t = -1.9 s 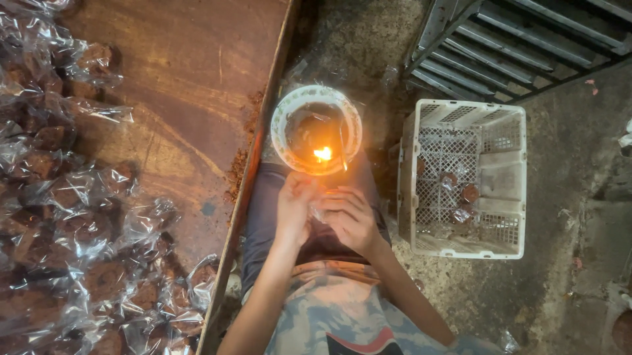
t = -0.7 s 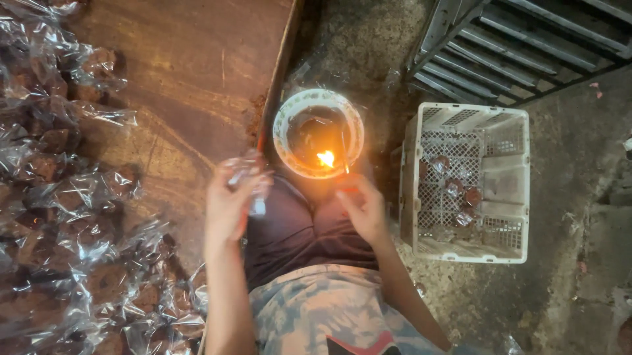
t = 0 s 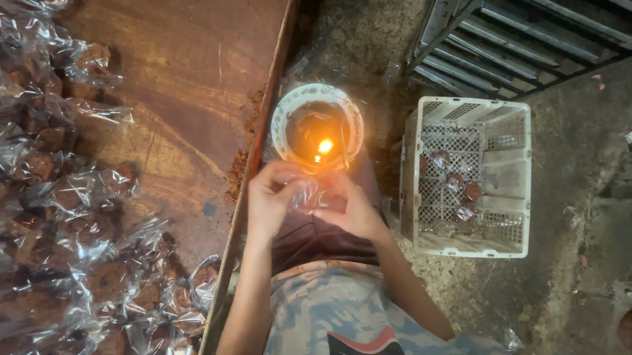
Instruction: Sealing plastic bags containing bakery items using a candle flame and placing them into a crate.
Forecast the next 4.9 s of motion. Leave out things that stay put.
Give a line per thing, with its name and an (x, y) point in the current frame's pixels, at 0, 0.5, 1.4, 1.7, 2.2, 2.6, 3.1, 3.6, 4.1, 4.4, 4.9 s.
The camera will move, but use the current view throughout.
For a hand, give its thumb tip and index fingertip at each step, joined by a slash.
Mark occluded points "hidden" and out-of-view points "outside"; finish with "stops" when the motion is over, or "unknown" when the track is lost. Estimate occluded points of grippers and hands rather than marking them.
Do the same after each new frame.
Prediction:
brown cake in clear bag: (311, 192) (309, 180) (331, 197) (317, 195) (315, 200) (331, 192) (338, 186) (333, 196) (322, 207) (437, 177) (452, 221)
left hand: (310, 178)/(301, 165) (324, 185)/(308, 157) (332, 187)/(327, 182) (314, 179)/(315, 179) (299, 170)/(301, 179) (298, 170)/(291, 163) (298, 172)/(298, 170) (333, 184)/(325, 183) (321, 190)/(314, 185) (216, 182)/(217, 183) (173, 216)/(145, 213)
right hand: (311, 214)/(317, 175) (318, 193)/(327, 178) (331, 182)/(336, 181) (317, 188)/(324, 192) (309, 209)/(315, 180) (322, 198)/(329, 187) (329, 184)/(334, 176) (318, 205)/(330, 196) (317, 210)/(321, 214) (412, 170)/(456, 156) (409, 177)/(432, 164)

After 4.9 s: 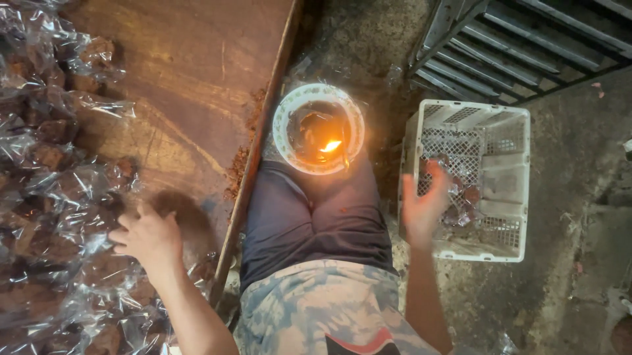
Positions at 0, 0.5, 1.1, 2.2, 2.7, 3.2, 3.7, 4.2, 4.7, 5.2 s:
brown cake in clear bag: (152, 240) (155, 243) (305, 182) (318, 193) (327, 189) (337, 182) (332, 198) (321, 206) (440, 181) hidden
left hand: (170, 211)/(143, 207) (180, 212)/(143, 212) (321, 196)/(298, 163) (310, 166)/(312, 183) (286, 163)/(282, 158) (298, 171)/(298, 171) (325, 182)/(320, 185) (319, 183)/(312, 187) (167, 180)/(164, 182) (172, 212)/(140, 215)
right hand: (408, 175)/(430, 162) (343, 187)/(346, 175) (316, 193)/(323, 176) (308, 213)/(312, 183) (318, 196)/(323, 185) (323, 187)/(334, 177) (315, 208)/(324, 196) (317, 208)/(321, 214) (426, 179)/(454, 168) (392, 188)/(399, 177)

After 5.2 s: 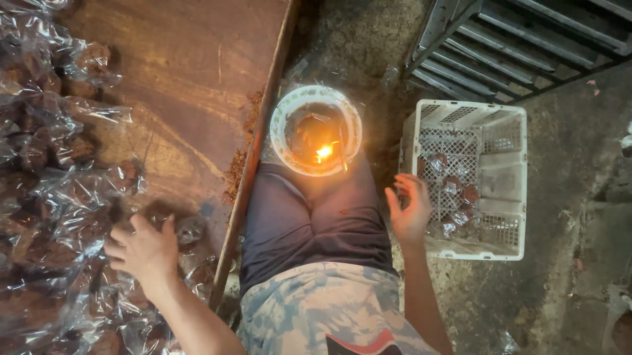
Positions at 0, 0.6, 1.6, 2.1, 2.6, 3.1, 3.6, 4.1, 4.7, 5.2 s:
brown cake in clear bag: (133, 237) (193, 185) (318, 191) (314, 198) (332, 185) (331, 179) (327, 197) (335, 209) hidden hidden
brown cake in clear bag: hidden hidden (84, 187) (84, 187) (84, 187) (84, 187) (84, 187) (84, 187) (84, 187) (114, 197)
brown cake in clear bag: (124, 177) (124, 177) (124, 177) (124, 177) (124, 177) (124, 177) (124, 177) (124, 177) (124, 177) (149, 152)
left hand: (170, 217)/(137, 220) (159, 181)/(171, 173) (321, 189)/(319, 188) (291, 173)/(298, 189) (275, 169)/(273, 173) (294, 174)/(293, 174) (323, 193)/(315, 194) (280, 176)/(289, 179) (124, 193)/(71, 186) (141, 188)/(125, 197)
right hand: (390, 189)/(397, 178) (374, 187)/(379, 178) (339, 184)/(340, 169) (306, 216)/(307, 183) (326, 191)/(332, 177) (315, 183)/(327, 172) (326, 201)/(329, 207) (325, 206)/(325, 208) (476, 169)/(483, 172) (434, 164)/(435, 163)

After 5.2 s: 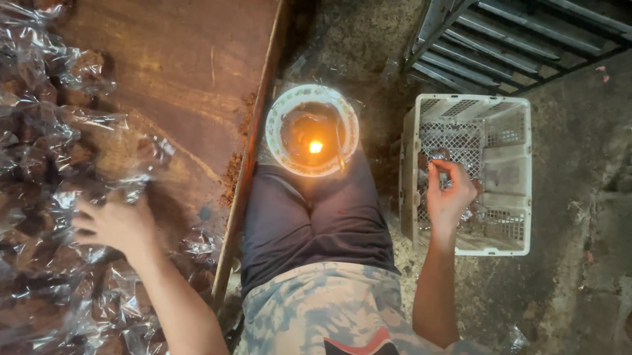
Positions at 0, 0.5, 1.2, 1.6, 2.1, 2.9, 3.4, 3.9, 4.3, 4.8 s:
brown cake in clear bag: (114, 202) (220, 159) (319, 186) (314, 199) (316, 194) (331, 181) (325, 186) (319, 205) (387, 185) (444, 129)
brown cake in clear bag: (148, 156) (152, 133) stops
brown cake in clear bag: hidden hidden (130, 206) (130, 206) (130, 206) (130, 206) (130, 206) (130, 206) (130, 206) (143, 199)
left hand: (142, 192)/(126, 200) (236, 172)/(228, 180) (321, 192)/(303, 180) (303, 172)/(304, 188) (302, 180)/(295, 186) (286, 175)/(287, 175) (309, 178)/(303, 165) (325, 195)/(310, 197) (219, 173)/(215, 176) (175, 193)/(159, 187)
right hand: (434, 163)/(435, 162) (382, 178)/(384, 176) (316, 201)/(326, 182) (306, 220)/(314, 185) (307, 207)/(310, 188) (319, 182)/(328, 178) (316, 191)/(325, 184) (317, 216)/(316, 216) (375, 180)/(383, 171) (415, 172)/(426, 163)

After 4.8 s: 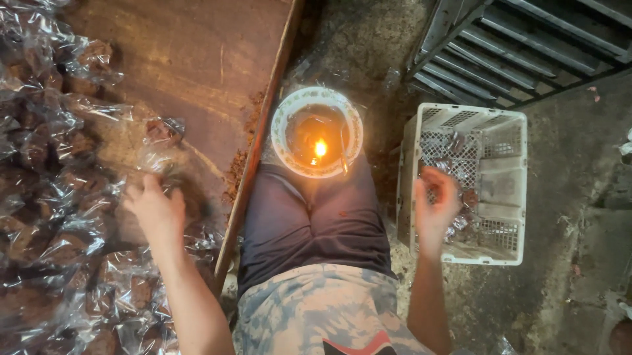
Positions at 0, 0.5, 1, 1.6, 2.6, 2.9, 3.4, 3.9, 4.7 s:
brown cake in clear bag: (143, 197) (281, 175) (332, 184) (323, 193) (312, 196) (322, 194) (330, 183) (328, 197) (405, 188)
left hand: (176, 192)/(160, 185) (297, 188)/(286, 156) (343, 195)/(331, 171) (323, 190)/(317, 187) (306, 171)/(304, 186) (290, 169)/(288, 167) (298, 176)/(298, 176) (322, 185)/(318, 185) (264, 161)/(262, 165)
right hand: (416, 179)/(427, 171) (341, 188)/(340, 179) (355, 175)/(360, 179) (312, 208)/(334, 171) (311, 205)/(314, 183) (316, 203)/(323, 189) (323, 184)/(334, 174) (312, 205)/(324, 191) (385, 178)/(402, 173)

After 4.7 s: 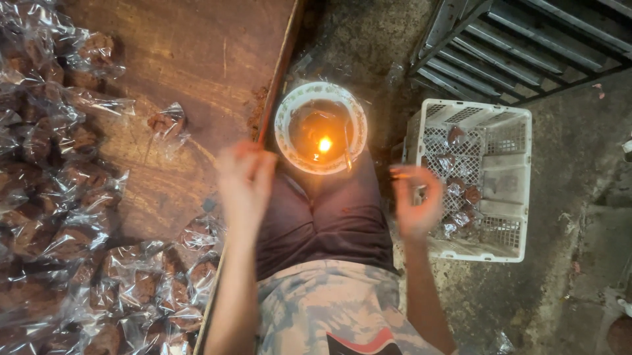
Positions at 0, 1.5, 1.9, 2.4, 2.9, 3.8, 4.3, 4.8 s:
brown cake in clear bag: (167, 121) (323, 189) (319, 191) (337, 186) (333, 186) (362, 193) (410, 181) (457, 169)
brown cake in clear bag: (413, 184) (436, 173) stops
brown cake in clear bag: (87, 178) (87, 178) (87, 178) (87, 178) (87, 178) (87, 178) (81, 178) (186, 141)
left hand: (270, 154)/(268, 159) (322, 178)/(318, 176) (305, 166)/(308, 172) (296, 169)/(296, 164) (315, 173)/(304, 159) (287, 162)/(296, 170) (110, 166)/(59, 169) (197, 147)/(172, 128)
right hand: (392, 173)/(409, 169) (334, 182)/(337, 166) (310, 204)/(315, 177) (331, 188)/(338, 178) (330, 186)/(335, 175) (344, 197)/(356, 190) (488, 180)/(504, 182) (392, 171)/(400, 165)

